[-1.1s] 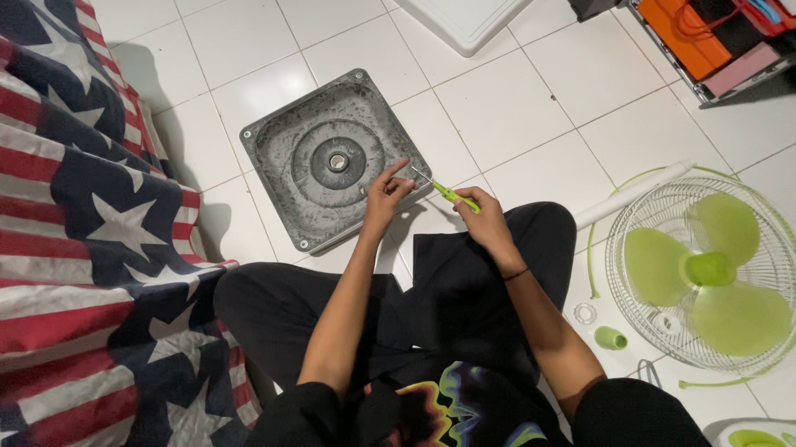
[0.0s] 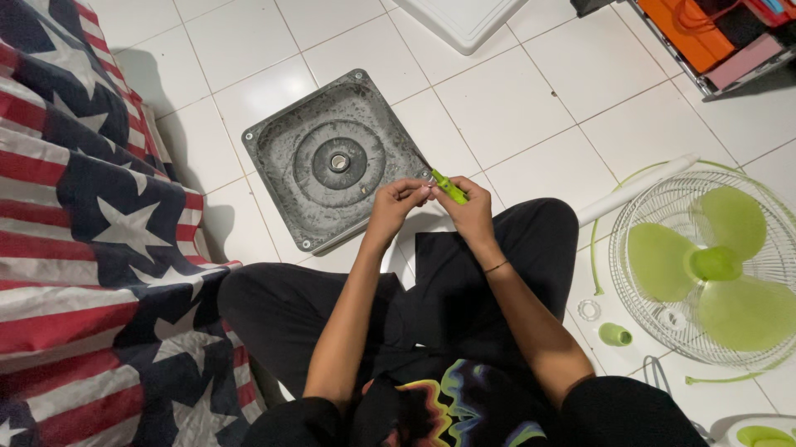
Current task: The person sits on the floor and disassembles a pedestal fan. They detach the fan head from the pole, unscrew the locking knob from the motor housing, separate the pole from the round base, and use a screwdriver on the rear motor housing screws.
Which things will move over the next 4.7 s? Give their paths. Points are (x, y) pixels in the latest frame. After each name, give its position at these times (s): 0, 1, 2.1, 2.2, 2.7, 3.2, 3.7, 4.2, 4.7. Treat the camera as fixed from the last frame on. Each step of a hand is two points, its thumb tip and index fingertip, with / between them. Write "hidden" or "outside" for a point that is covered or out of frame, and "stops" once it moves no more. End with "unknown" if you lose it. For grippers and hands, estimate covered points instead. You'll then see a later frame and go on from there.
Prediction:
green-handled screwdriver: (446, 187) (443, 177) (480, 160) (490, 160) (600, 189) (677, 280) (599, 233) (576, 230) (571, 232)
small metal screw: (427, 181) (426, 185) (458, 175) (466, 175) (570, 193) hidden hidden hidden hidden
left hand: (426, 190)/(431, 186) (423, 188)/(419, 190) (459, 185)/(459, 170) (471, 183)/(471, 169) (577, 199)/(580, 186) (658, 218)/(662, 214) (604, 144)/(607, 141) (514, 139)/(515, 136) (498, 143)/(500, 139)
right hand: (436, 189)/(437, 186) (433, 187)/(431, 188) (466, 175)/(463, 177) (477, 176)/(473, 178) (594, 197)/(596, 199) (669, 289)/(678, 293) (599, 244)/(603, 247) (580, 241)/(583, 247) (573, 245)/(578, 251)

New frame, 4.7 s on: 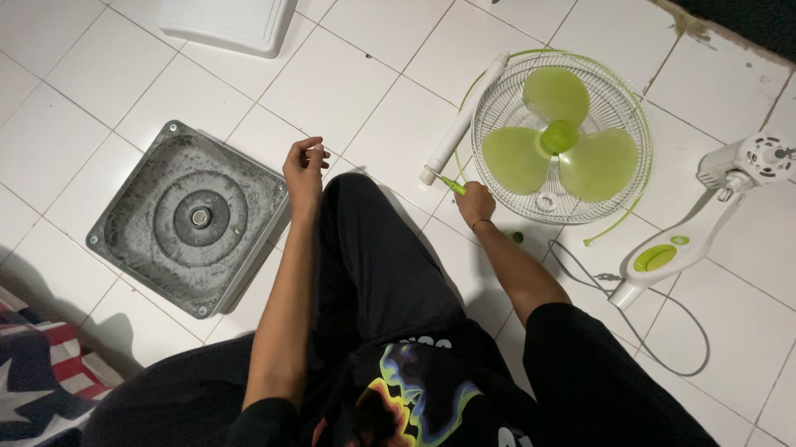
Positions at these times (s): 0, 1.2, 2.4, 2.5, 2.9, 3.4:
green-handled screwdriver: (449, 183) (374, 141) (290, 218) (292, 212) (293, 201) (283, 190)
left hand: (319, 145)/(321, 139) (244, 270)/(233, 268) (258, 251)/(250, 241) (269, 270)/(253, 251) (257, 270)/(258, 249) (269, 256)/(265, 238)
right hand: (456, 193)/(463, 196) (367, 154)/(378, 165) (284, 247)/(299, 231) (287, 241)/(300, 224) (291, 227)/(300, 216) (294, 211)/(297, 201)

